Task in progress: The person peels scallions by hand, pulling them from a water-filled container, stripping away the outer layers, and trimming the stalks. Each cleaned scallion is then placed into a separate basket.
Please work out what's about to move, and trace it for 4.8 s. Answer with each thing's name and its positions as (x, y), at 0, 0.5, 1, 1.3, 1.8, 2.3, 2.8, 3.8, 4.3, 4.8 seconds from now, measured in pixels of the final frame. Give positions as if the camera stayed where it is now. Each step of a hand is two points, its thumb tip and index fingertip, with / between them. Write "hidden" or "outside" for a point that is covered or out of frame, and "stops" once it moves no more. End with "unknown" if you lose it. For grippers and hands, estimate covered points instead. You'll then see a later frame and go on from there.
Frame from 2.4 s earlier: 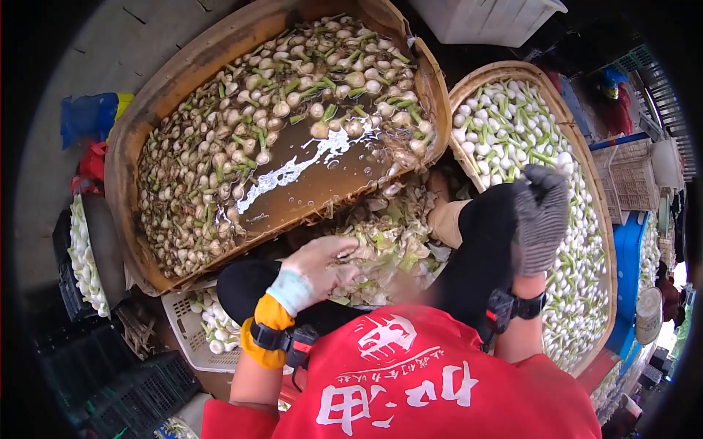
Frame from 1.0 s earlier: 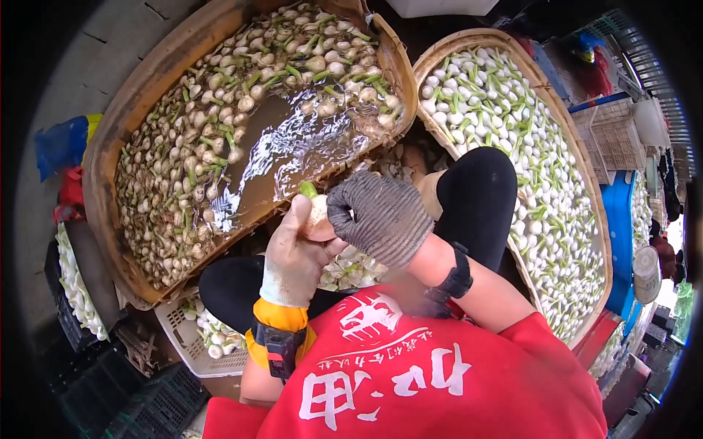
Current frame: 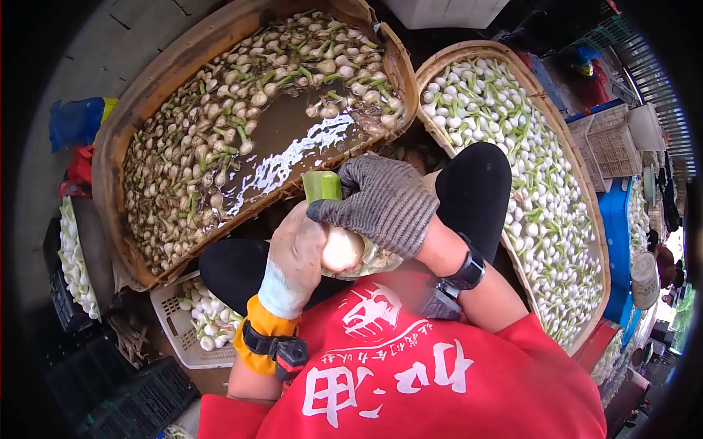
large white bulb with green stalk: (339, 241) (354, 233) (345, 210) (311, 189) (275, 214) hidden hidden hidden hidden hidden
small white bulb with green stalk: (312, 111) (312, 111) (312, 111) (312, 111) (312, 111) (312, 111) (314, 113) (316, 175) (303, 227) (336, 249)
left hand: (315, 218)/(331, 207) (288, 205)/(296, 198) (310, 196)/(347, 182) (276, 189)/(320, 167) (238, 211)/(271, 175) (159, 289)/(168, 294) (318, 121)/(305, 118) (296, 171)/(324, 179) (291, 207)/(331, 212) (330, 234)/(334, 221)
right hand: (321, 210)/(352, 197) (349, 199)/(343, 190) (344, 164)/(340, 140) (349, 207)/(344, 188) (344, 153)/(348, 147) (366, 223)/(373, 214) (363, 212)/(364, 205) (332, 195)/(336, 185) (359, 151)/(364, 148) (330, 228)/(338, 211)

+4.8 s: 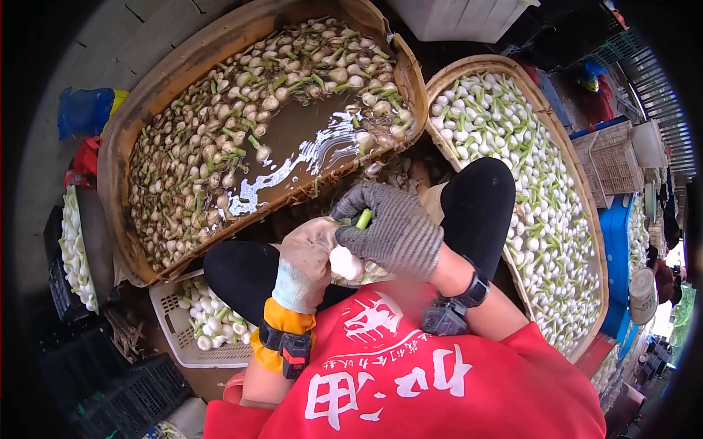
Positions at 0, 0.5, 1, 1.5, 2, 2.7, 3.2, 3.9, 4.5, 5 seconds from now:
small white bulb with green stalk: (347, 257) (380, 194) hidden hidden hidden hidden hidden hidden hidden hidden
white bulb with green stalk: (364, 140) (364, 140) (364, 140) (367, 126) (344, 172) (340, 223) (354, 247) (189, 232) hidden hidden
white bulb with green stalk: hidden hidden hidden hidden hidden hidden hidden hidden (390, 125) (376, 125)
left hand: (339, 242)/(344, 229) (342, 240)/(343, 210) (339, 129)/(342, 139) (350, 106)/(375, 125) (326, 147)/(348, 155) (332, 209)/(355, 199) (330, 211)/(337, 210) (192, 225)/(191, 223) (397, 124)/(386, 116) (371, 108)/(382, 117)
right hand: (341, 236)/(349, 220) (408, 201)/(415, 181) (407, 179)/(414, 166) (411, 175)/(412, 168) (365, 171)/(368, 169) (412, 130)/(416, 131) (347, 219)/(371, 208) (351, 215)/(354, 197) (402, 192)/(405, 189) (409, 179)/(409, 173)

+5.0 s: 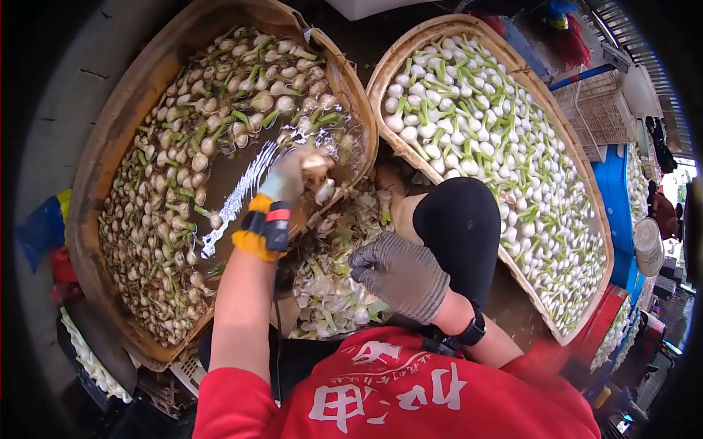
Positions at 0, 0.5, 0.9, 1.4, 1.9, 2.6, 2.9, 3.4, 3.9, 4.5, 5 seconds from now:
white bulb with green stalk: (315, 167) (233, 292) (243, 322) (283, 377) (316, 391) (319, 380) hidden hidden hidden hidden hidden
white bulb with long green stalk: hidden hidden hidden hidden (247, 233) (247, 233) (247, 233) (264, 215) (260, 294) (276, 363) (293, 371)
left hand: (304, 148)/(321, 153) (254, 286)/(249, 265) (208, 308)/(246, 286) (276, 392)/(289, 340) (297, 389)/(320, 361) (208, 340)/(229, 337) (290, 315)/(289, 295) (266, 216)/(269, 208) (221, 305)/(260, 296) (244, 394)/(284, 366) (284, 391)/(305, 377)
right hand: (363, 273)/(361, 262) (260, 302)/(252, 285) (263, 327)/(266, 312) (314, 258)/(324, 248) (295, 387)/(303, 355) (362, 381)/(364, 394) (378, 286)/(381, 267) (317, 305)/(314, 282) (287, 312)/(270, 293) (289, 367)/(287, 358) (305, 378)/(297, 357)

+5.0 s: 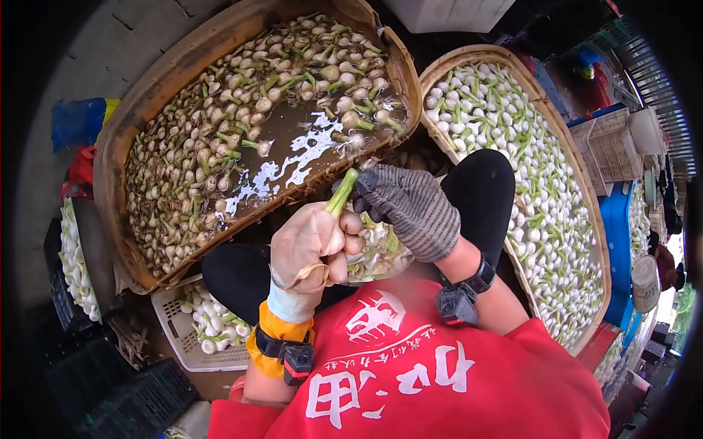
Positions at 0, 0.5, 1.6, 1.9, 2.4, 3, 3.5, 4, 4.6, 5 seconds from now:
white bulb with long green stalk: (330, 228) (342, 241) hidden hidden hidden hidden hidden hidden hidden hidden
white bulb with brownish stalk: (356, 140) (356, 140) (371, 133) (347, 151) (317, 195) (313, 237) (323, 249) (339, 254) (338, 222) (467, 108)
left hand: (330, 214)/(346, 223) (326, 210)/(334, 209) (359, 125)/(368, 138) (333, 134)/(340, 149) (288, 183)/(320, 180) (292, 210)/(322, 194) (316, 223)/(333, 225) (317, 213)/(335, 214) (313, 201)/(327, 197) (330, 227)/(332, 216)
right hand: (362, 191)/(352, 188) (350, 228)/(357, 209) (394, 174)/(397, 166) (346, 170)/(354, 139) (345, 207)/(337, 176) (338, 203)/(345, 199) (350, 196)/(352, 192) (338, 235)/(346, 212) (342, 238)/(340, 226) (452, 141)/(467, 139)

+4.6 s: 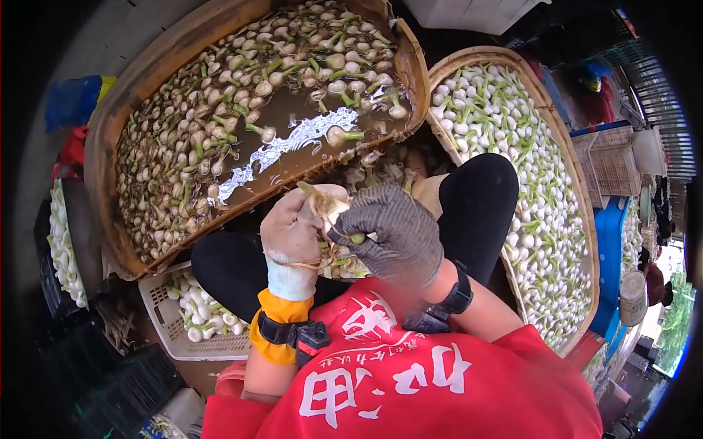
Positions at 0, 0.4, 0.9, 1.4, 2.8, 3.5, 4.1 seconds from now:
white bulb with brownish stalk: (342, 223) (486, 114) hidden hidden hidden hidden hidden
large white bulb with green stalk: (335, 136) (335, 136) (335, 144) (321, 150) (349, 252) (372, 237) (186, 218)
left hand: (315, 197)/(330, 193) (328, 224)/(331, 211) (345, 144)/(344, 133) (288, 125)/(333, 134) (349, 230)/(358, 223) (277, 229)/(287, 210) (187, 213)/(187, 206)
right hand: (345, 240)/(344, 227) (465, 146)/(482, 146) (376, 209)/(379, 207) (358, 164)/(356, 148) (331, 215)/(351, 208) (394, 215)/(396, 198) (335, 218)/(350, 204)

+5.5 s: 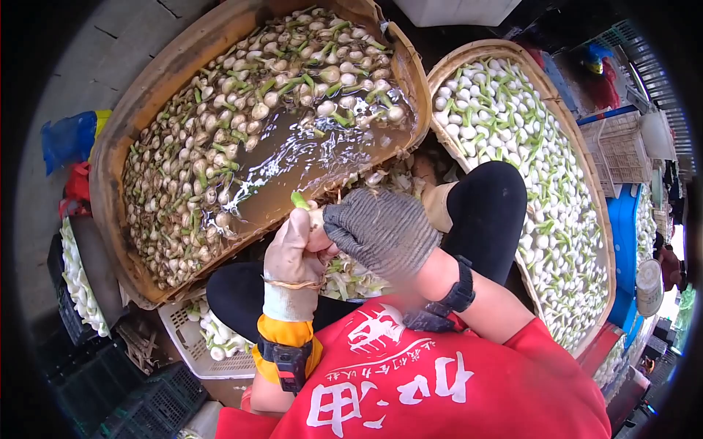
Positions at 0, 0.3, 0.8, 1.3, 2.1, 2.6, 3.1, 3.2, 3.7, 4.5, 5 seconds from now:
white bulb with green stalk: (314, 223) (322, 240) (325, 297) (344, 293) hidden hidden hidden hidden hidden hidden hidden
white bulb with pale stalk: hidden hidden hidden hidden hidden (285, 178) (335, 218) (333, 226) (337, 284) (361, 301) (381, 267)
left hand: (287, 212)/(315, 205) (302, 231)/(321, 216) (312, 285)/(340, 263) (319, 259)/(331, 251) (203, 201)/(212, 204) (264, 153)/(296, 167) (320, 199)/(327, 194) (314, 209)/(311, 183) (320, 279)/(345, 230) (349, 264)/(363, 250) (274, 229)/(292, 222)
right hand: (340, 234)/(338, 223) (345, 257)/(346, 248) (391, 207)/(396, 207) (343, 281)/(356, 258) (366, 221)/(373, 207) (346, 201)/(345, 194) (349, 223)/(354, 214) (351, 228)/(357, 224) (369, 133)/(378, 126) (349, 273)/(367, 249) (419, 251)/(435, 247)

